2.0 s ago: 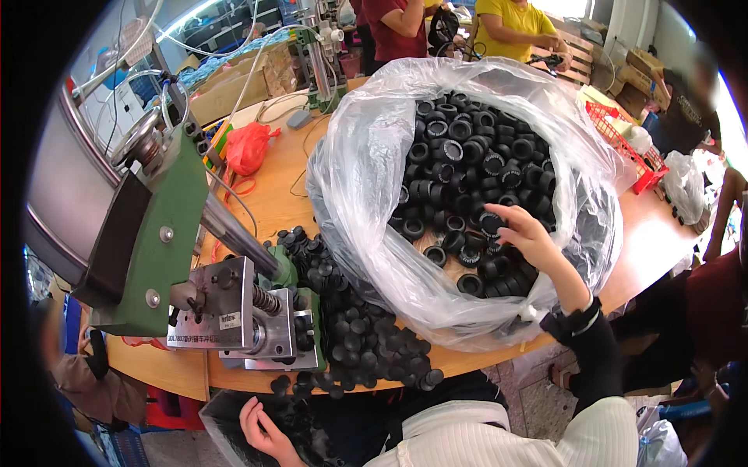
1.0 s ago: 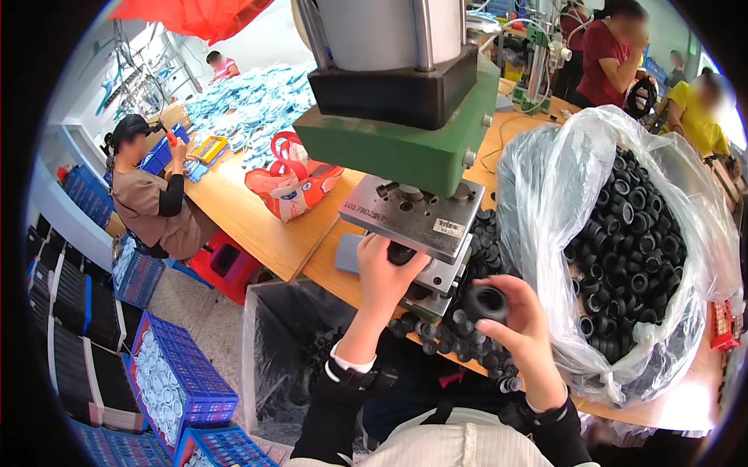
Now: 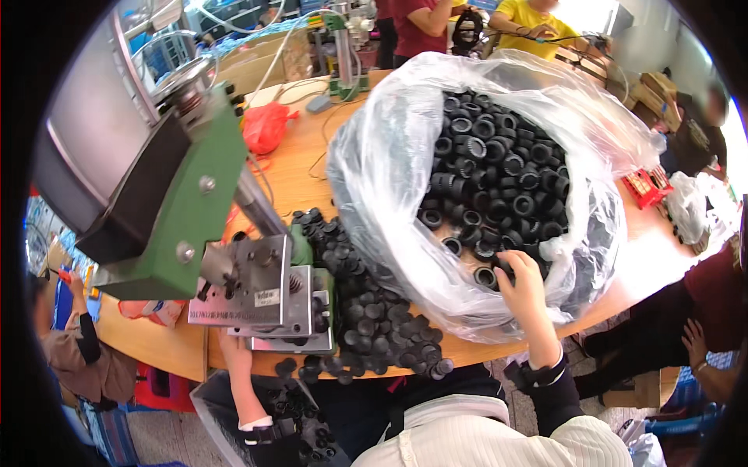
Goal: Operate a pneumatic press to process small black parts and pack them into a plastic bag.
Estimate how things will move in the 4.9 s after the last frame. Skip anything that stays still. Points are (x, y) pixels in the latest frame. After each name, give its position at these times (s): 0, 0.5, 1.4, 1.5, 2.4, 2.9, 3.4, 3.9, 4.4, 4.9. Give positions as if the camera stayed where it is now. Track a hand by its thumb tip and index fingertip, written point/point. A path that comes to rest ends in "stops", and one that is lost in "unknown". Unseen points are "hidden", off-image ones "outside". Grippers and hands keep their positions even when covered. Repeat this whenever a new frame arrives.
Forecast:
black round plastic cap: hidden hidden (232, 404) (228, 387) hidden hidden hidden hidden hidden hidden
black round plastic cap: (505, 267) (499, 255) (279, 327) (280, 326) (259, 330) (252, 331) (245, 417) hidden hidden hidden
black round plastic cap: hidden hidden hidden hidden (472, 266) (461, 258) (265, 322) (260, 324) (256, 325) (252, 327)
black round plastic cap: hidden hidden hidden hidden hidden hidden hidden hidden (509, 234) (446, 249)
left hand: (239, 331)/(237, 321) (262, 310)/(225, 294) (237, 393)/(220, 394) (233, 378)/(218, 374) (248, 338)/(217, 318) (268, 315)/(246, 303) (243, 403)/(225, 406) (246, 335)/(237, 319) (256, 325)/(226, 305) (269, 320)/(244, 315)
right hand: (501, 270)/(503, 253) (495, 269)/(498, 244) (282, 344)/(270, 308) (283, 341)/(270, 307) (472, 277)/(470, 257) (460, 281)/(463, 262) (263, 329)/(255, 305) (434, 282)/(440, 249) (517, 246)/(509, 227) (437, 274)/(418, 235)

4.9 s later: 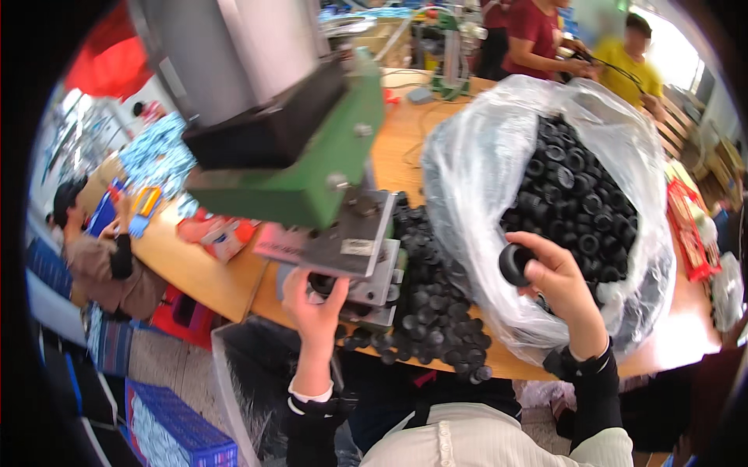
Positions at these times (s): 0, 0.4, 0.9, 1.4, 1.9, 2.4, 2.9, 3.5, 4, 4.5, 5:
black round plastic cap: (320, 284) (268, 361) hidden hidden hidden hidden hidden hidden hidden hidden hidden
black round plastic cap: (517, 264) (360, 281) (344, 280) (332, 282) (314, 286) (258, 363) hidden hidden hidden hidden hidden
black round plastic cap: hidden hidden hidden (544, 259) (529, 258) (350, 285) (340, 282) (329, 283) (320, 284) hidden hidden
black round plastic cap: hidden hidden hidden hidden hidden hidden hidden (563, 257) (444, 290) (338, 278) (316, 303)
left hand: (339, 282)/(315, 270) (274, 354)/(251, 351) (301, 284)/(296, 266) (294, 290)/(277, 266) (338, 280)/(318, 265) (271, 351)/(251, 348) (303, 287)/(308, 276) (315, 292)/(284, 265) (336, 279)/(315, 264) (281, 337)/(254, 325) (295, 288)/(296, 274)
right hand: (517, 281)/(509, 241) (338, 295)/(342, 261) (412, 321)/(436, 255) (544, 268)/(550, 250) (517, 284)/(532, 245) (350, 296)/(352, 260) (374, 323)/(378, 261) (563, 268)/(563, 247) (439, 318)/(443, 262) (333, 288)/(332, 264) (533, 268)/(525, 245)

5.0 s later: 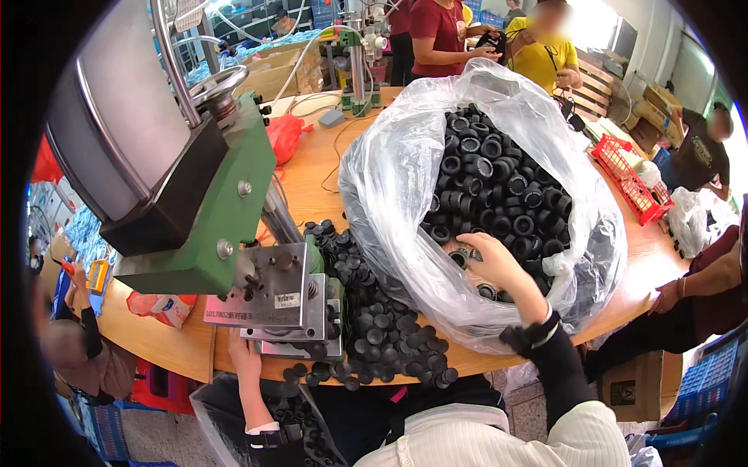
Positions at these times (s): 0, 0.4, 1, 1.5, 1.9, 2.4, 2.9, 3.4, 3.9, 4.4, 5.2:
black round plastic cap: (265, 350) (259, 368) (251, 390) hidden hidden hidden hidden hidden hidden hidden hidden
black round plastic cap: hidden (474, 240) (307, 323) (281, 324) (276, 326) (270, 328) (265, 330) hidden hidden hidden hidden
black round plastic cap: hidden hidden hidden hidden hidden (508, 298) (402, 321) (278, 323) hidden hidden (239, 402)
black round plastic cap: hidden hidden hidden hidden hidden hidden hidden hidden hidden (499, 279) (283, 324)
left hand: (249, 337)/(246, 324) (272, 337)/(238, 310) (261, 380)/(238, 372) (238, 376)/(219, 371) (250, 338)/(248, 327) (260, 345)/(230, 321) (283, 322)/(255, 307) (249, 396)/(224, 392) (250, 343)/(246, 332) (271, 331)/(234, 309) (252, 393)/(228, 393)
right hand: (470, 263)/(456, 243) (471, 256)/(469, 228) (315, 343)/(309, 295) (280, 331)/(275, 306) (417, 323)/(418, 282) (510, 308)/(500, 284) (407, 346)/(396, 291) (274, 332)/(266, 306) (484, 292)/(482, 272) (501, 295)/(501, 266) (280, 332)/(274, 308)

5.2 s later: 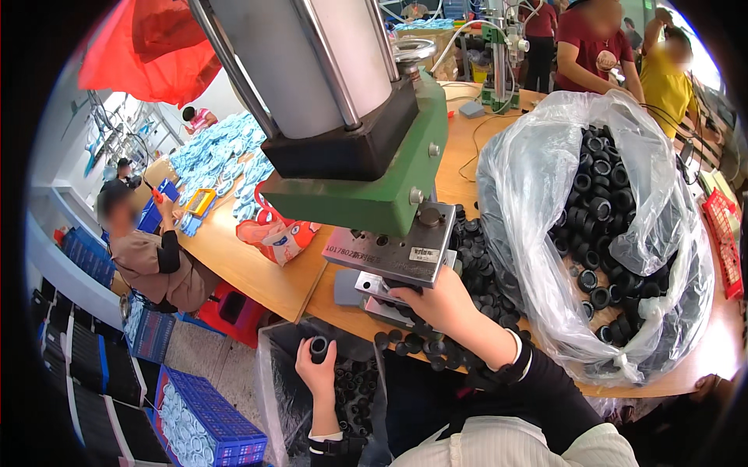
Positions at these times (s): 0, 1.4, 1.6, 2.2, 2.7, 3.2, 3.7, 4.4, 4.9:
black round plastic cap: (403, 287) (386, 286) (344, 315) hidden hidden hidden hidden hidden hidden
black round plastic cap: hidden (506, 295) (426, 292) (399, 285) (388, 282) (378, 279) (334, 342) hidden hidden
black round plastic cap: hidden hidden hidden hidden hidden (591, 287) (411, 285) hidden hidden
left hand: (334, 343)/(310, 337) (407, 281)/(390, 266) (360, 312)/(338, 298) (342, 307)/(330, 288) (344, 289)/(347, 275) (408, 270)/(391, 258) (352, 339)/(326, 323) (352, 291)/(354, 279) (394, 278)/(370, 260)
right hand: (398, 293)/(401, 270) (501, 328)/(507, 257) (424, 313)/(432, 263) (398, 293)/(396, 267) (597, 307)/(591, 283) (579, 305)/(590, 266) (407, 299)/(414, 266) (582, 286)/(587, 265) (608, 304)/(609, 284)

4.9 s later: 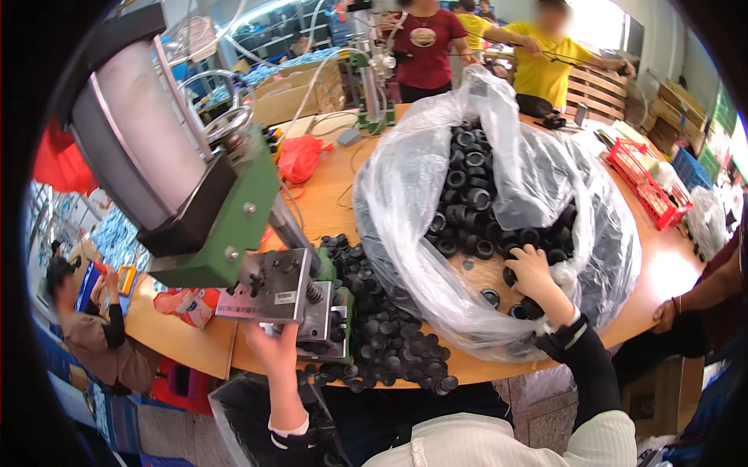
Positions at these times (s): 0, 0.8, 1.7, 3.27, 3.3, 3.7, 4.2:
black round plastic cap: (512, 274) (310, 323) hidden (265, 390) (265, 386) hidden hidden
black round plastic cap: hidden hidden hidden (309, 326) (308, 325) (287, 324) hidden
left hand: (287, 318)/(262, 307) (268, 411)/(255, 414) (265, 339)/(260, 327) (269, 390)/(253, 385) (270, 383)/(254, 376) (271, 334)/(268, 322) (255, 339)/(249, 327)
right hand: (515, 284)/(510, 265) (309, 337)/(305, 299) (462, 261)/(457, 252) (305, 338)/(302, 308) (306, 337)/(302, 309) (284, 331)/(279, 313) (483, 266)/(481, 249)

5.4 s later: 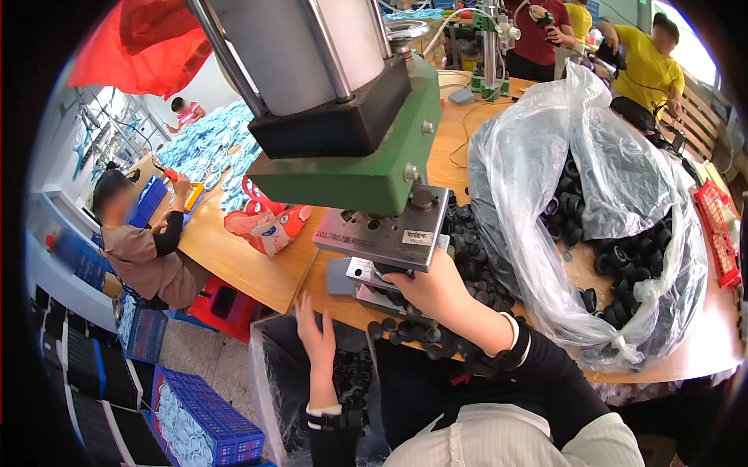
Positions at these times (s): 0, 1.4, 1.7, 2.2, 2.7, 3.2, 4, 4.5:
black round plastic cap: (394, 271) (359, 294) (308, 350) hidden hidden hidden hidden hidden
black round plastic cap: hidden (510, 306) (414, 280) (426, 288) (398, 274) (389, 275) (374, 277) hidden
black round plastic cap: hidden hidden hidden hidden hidden hidden (494, 281) (394, 273)
left hand: (328, 313)/(310, 297) (373, 288)/(349, 276) (319, 341)/(304, 340) (330, 366)/(312, 370) (327, 303)/(318, 292) (339, 282)/(339, 270) (390, 281)/(365, 263) (329, 309)/(315, 291)
right hand: (391, 278)/(391, 253) (517, 320)/(516, 272) (409, 292)/(415, 254) (415, 295)/(417, 254) (395, 281)/(396, 257) (541, 289)/(553, 257) (485, 310)/(499, 260) (387, 295)/(395, 251)

